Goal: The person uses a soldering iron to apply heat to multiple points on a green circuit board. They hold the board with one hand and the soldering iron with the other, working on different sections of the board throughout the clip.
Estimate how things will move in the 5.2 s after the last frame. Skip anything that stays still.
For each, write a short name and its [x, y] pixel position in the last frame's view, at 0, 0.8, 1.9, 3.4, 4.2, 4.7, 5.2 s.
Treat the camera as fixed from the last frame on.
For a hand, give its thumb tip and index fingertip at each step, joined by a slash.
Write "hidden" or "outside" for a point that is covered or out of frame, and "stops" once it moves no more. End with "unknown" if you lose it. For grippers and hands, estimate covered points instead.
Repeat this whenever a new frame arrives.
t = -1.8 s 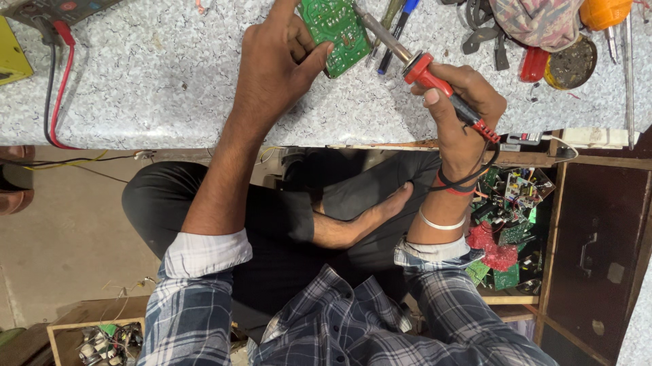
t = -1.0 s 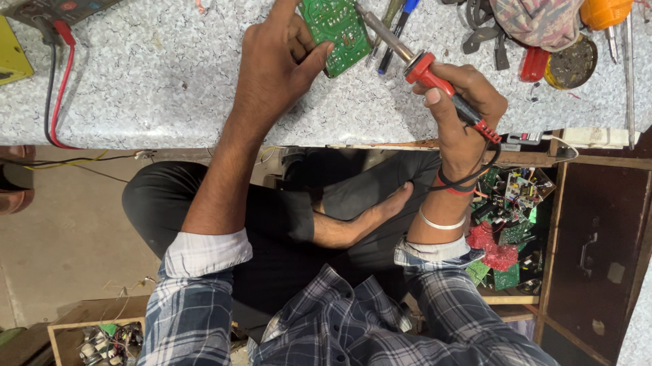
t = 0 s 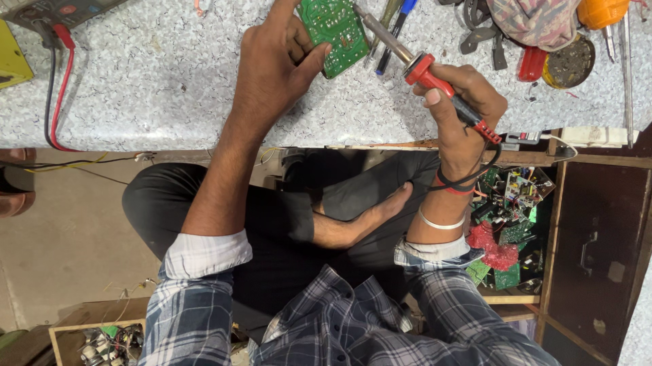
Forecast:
green circuit board: [333, 36] [333, 36] [334, 26] [328, 25] [318, 23] stops
red and black soldering iron: [425, 75] [421, 74] [423, 76] [424, 79] [421, 80] [414, 85] [411, 83]
left hand: [328, 45]/outside [330, 47]/outside [329, 48]/outside [312, 29]/outside [299, 16]/outside [296, 16]/outside [314, 27]/outside
right hand: [428, 91]/[433, 71] [423, 91]/[431, 69] [422, 94]/[430, 72] [428, 96]/[434, 76] [425, 96]/[431, 74] [418, 101]/[426, 80] [413, 100]/[421, 79]

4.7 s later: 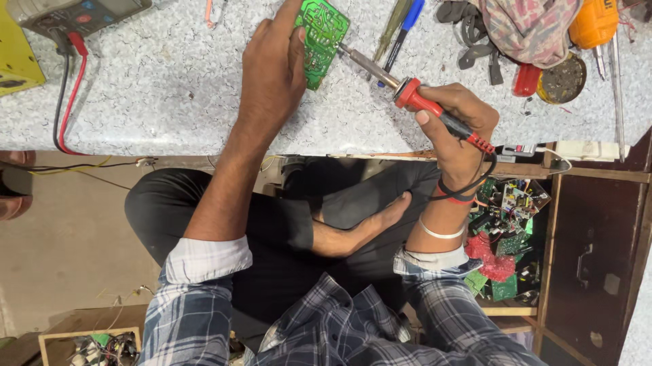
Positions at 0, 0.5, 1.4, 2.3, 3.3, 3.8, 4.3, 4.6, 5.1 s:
left hand: [302, 30]/outside [319, 41]/[309, 4] stops

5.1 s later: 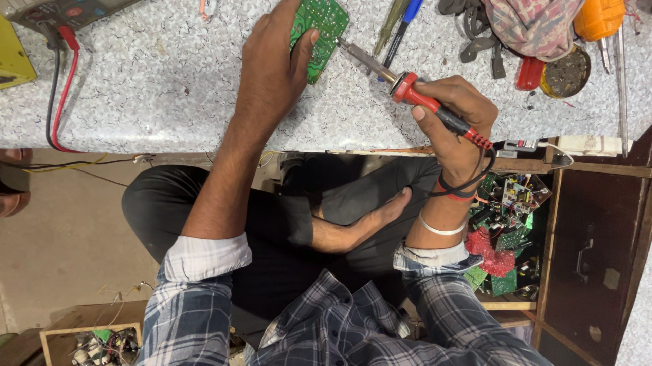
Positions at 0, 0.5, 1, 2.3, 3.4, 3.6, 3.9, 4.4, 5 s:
left hand: [315, 32]/outside [315, 34]/outside [315, 33]/outside [315, 35]/outside [330, 67]/outside [336, 75]/outside [324, 69]/outside [330, 74]/outside [328, 68]/outside

